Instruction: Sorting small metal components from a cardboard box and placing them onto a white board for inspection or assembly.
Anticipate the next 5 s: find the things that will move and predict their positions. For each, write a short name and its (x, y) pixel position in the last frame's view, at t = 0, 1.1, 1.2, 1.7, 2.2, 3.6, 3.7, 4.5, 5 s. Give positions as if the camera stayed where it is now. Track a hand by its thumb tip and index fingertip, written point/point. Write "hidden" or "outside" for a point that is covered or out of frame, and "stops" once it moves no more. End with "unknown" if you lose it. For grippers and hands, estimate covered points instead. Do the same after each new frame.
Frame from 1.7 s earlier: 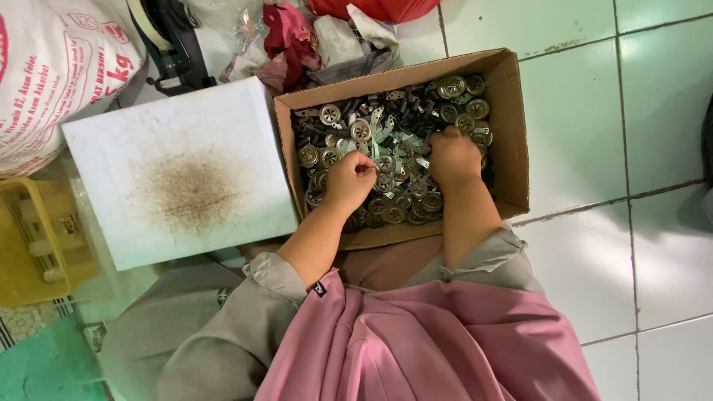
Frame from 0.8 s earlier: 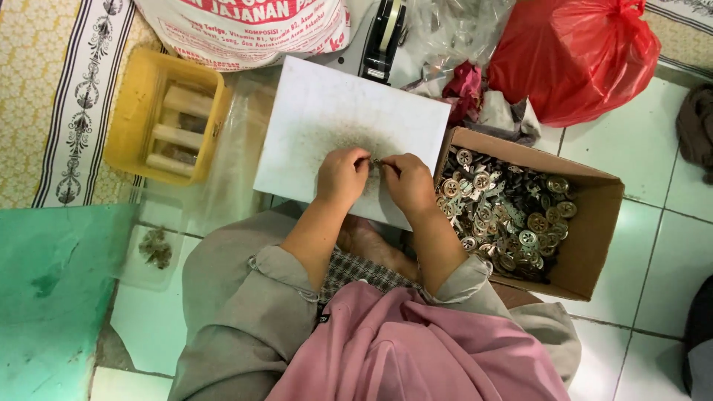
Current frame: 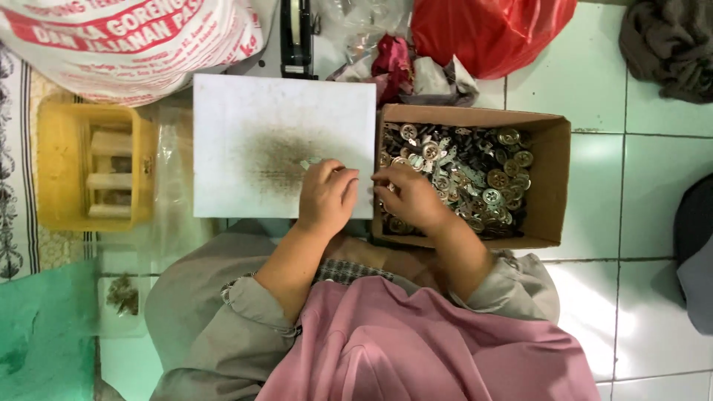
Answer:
small flat metal plate: hidden hidden hidden hidden hidden (328, 166) (325, 166) (324, 161) (309, 172)
small flat metal plate: hidden hidden hidden hidden hidden (341, 159) (328, 155) (333, 159) (322, 164)
left hand: (357, 178)/(356, 175) (442, 183)/(443, 181) (446, 190)/(443, 184) (444, 184)/(447, 177) (439, 180)/(443, 173) (316, 154)/(319, 156) (315, 156)/(317, 158) (323, 164)/(321, 161) (440, 181)/(444, 179)
right hand: (376, 188)/(373, 175) (480, 176)/(476, 171) (477, 174)/(475, 173) (466, 176)/(472, 173) (461, 179)/(462, 178) (350, 155)/(347, 151) (336, 147)/(332, 149) (345, 155)/(333, 149) (508, 184)/(504, 174)

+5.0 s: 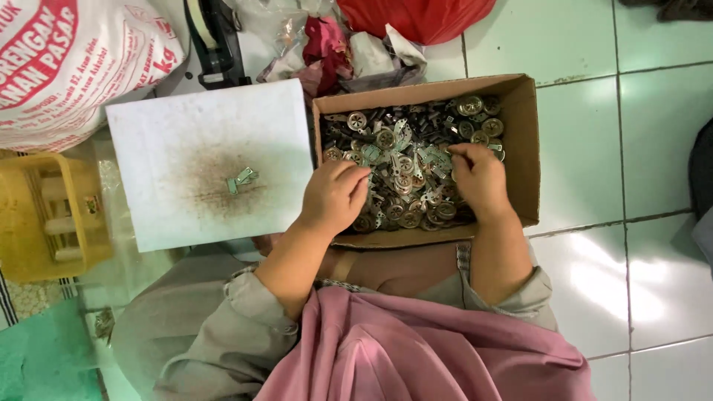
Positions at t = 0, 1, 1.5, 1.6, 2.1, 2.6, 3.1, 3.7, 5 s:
small flat metal plate: hidden hidden hidden hidden hidden (304, 204) (232, 205) (238, 205) (244, 201)
small flat metal plate: hidden hidden hidden hidden hidden (377, 176) (264, 201) (253, 195) (256, 191)
left hand: (364, 175)/(370, 172) (418, 154)/(418, 152) (435, 164)/(440, 158) (432, 164)/(437, 160) (432, 171)/(434, 164) (310, 203)/(308, 202) (239, 200)/(239, 205) (244, 198)/(245, 215) (417, 166)/(420, 163)
right hand: (457, 162)/(451, 151) (446, 152)/(447, 150) (457, 143)/(461, 143) (457, 142)/(461, 142) (458, 142)/(460, 138) (388, 177)/(387, 171) (289, 194)/(285, 193) (275, 192)/(271, 189) (448, 174)/(447, 171)

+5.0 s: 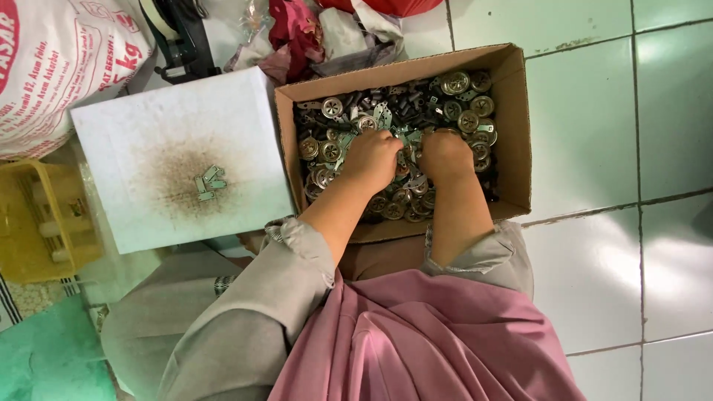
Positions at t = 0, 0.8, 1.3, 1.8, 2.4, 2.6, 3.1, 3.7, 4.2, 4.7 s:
small flat metal plate: hidden hidden (407, 140) (394, 160) (265, 189) (217, 182) (215, 176) hidden hidden hidden
small flat metal plate: hidden hidden (421, 132) (400, 153) (289, 177) (253, 165) (236, 164) hidden hidden hidden
left hand: (395, 151)/(398, 147) (404, 134)/(413, 133) (406, 149)/(407, 143) (393, 172)/(394, 164) (269, 197)/(261, 182) (210, 182)/(206, 175) (208, 177)/(210, 179) (244, 205)/(243, 206) (376, 194)/(376, 185) (404, 149)/(404, 143)
right hand: (431, 156)/(430, 153) (423, 151)/(428, 145) (430, 139)/(430, 134) (406, 154)/(403, 154) (295, 182)/(296, 173) (259, 167)/(259, 160) (245, 164)/(237, 161) (266, 197)/(252, 191) (388, 190)/(378, 178) (443, 137)/(441, 127)

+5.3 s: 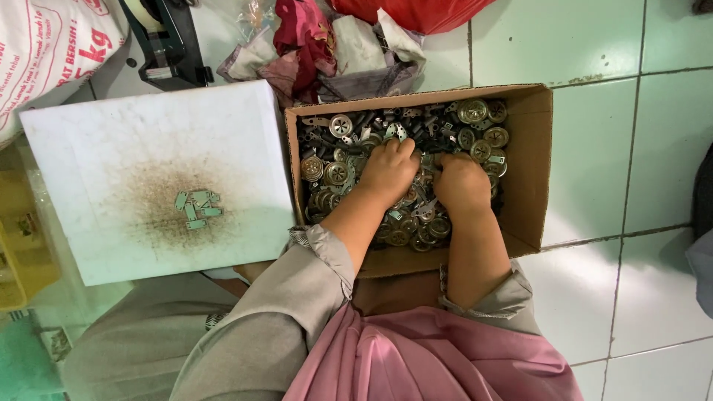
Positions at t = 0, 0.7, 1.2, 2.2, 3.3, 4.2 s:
small flat metal plate: hidden hidden hidden (292, 306) (193, 237) (194, 260)
small flat metal plate: hidden hidden hidden (344, 251) (234, 212) hidden
left hand: (412, 155)/(408, 164) (408, 156)/(403, 164) (411, 164)/(409, 170) (299, 288)/(302, 287) (208, 234)/(210, 230) (356, 281)/(361, 277)
right hand: (440, 173)/(441, 161) (435, 172)/(439, 158) (432, 171)/(436, 160) (348, 260)/(352, 250) (242, 220)/(238, 213) (372, 271)/(368, 256)

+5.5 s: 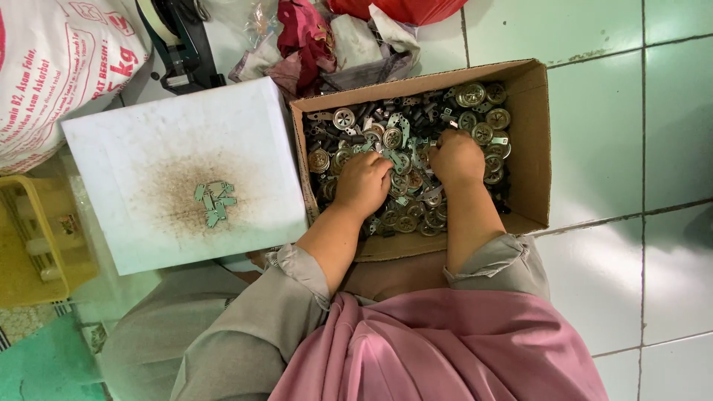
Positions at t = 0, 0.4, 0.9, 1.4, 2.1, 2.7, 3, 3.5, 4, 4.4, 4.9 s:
small flat metal plate: hidden hidden hidden (434, 143) (338, 222) (214, 215) (219, 211) hidden hidden hidden hidden
small flat metal plate: hidden hidden hidden (443, 134) (358, 211) (227, 209) (228, 205) hidden hidden hidden hidden
left hand: (386, 171)/(389, 169) (424, 134)/(428, 133) (436, 117)/(440, 118) (426, 151)/(430, 149) (334, 229)/(334, 221) (217, 224)/(203, 205) (222, 217)/(213, 212) (270, 242)/(266, 235) (372, 236)/(376, 228) (392, 193)/(392, 182) (386, 193)/(388, 181)
right hand: (435, 151)/(445, 150) (451, 149)/(454, 148) (449, 142)/(452, 138) (444, 143)/(447, 139) (364, 218)/(363, 211) (234, 215)/(230, 212) (237, 209)/(229, 204) (286, 242)/(278, 232) (385, 235)/(380, 224) (460, 162)/(462, 151) (440, 152)/(447, 144)

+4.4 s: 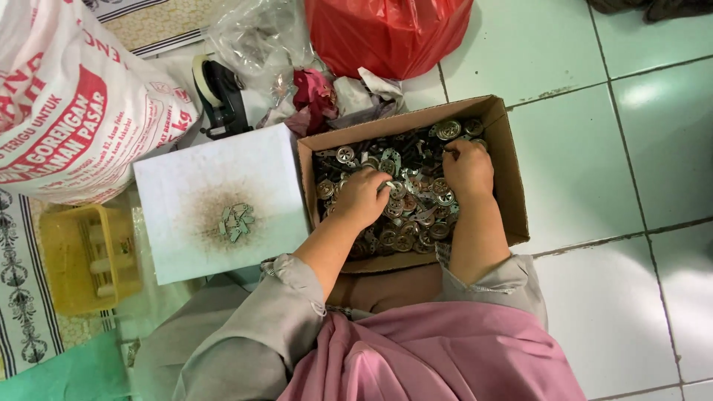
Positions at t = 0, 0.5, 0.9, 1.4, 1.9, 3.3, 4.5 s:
left hand: (388, 187)/(388, 180) (385, 192)/(387, 182) (385, 192)/(387, 182) (424, 210)/(427, 194) (383, 179)/(389, 169) (396, 212)/(401, 208) (389, 212)/(386, 210)
right hand: (450, 158)/(451, 149) (434, 154)/(439, 147) (451, 165)/(454, 160) (444, 174)/(445, 171) (447, 162)/(448, 160) (431, 169)/(433, 169) (427, 180)/(427, 176)

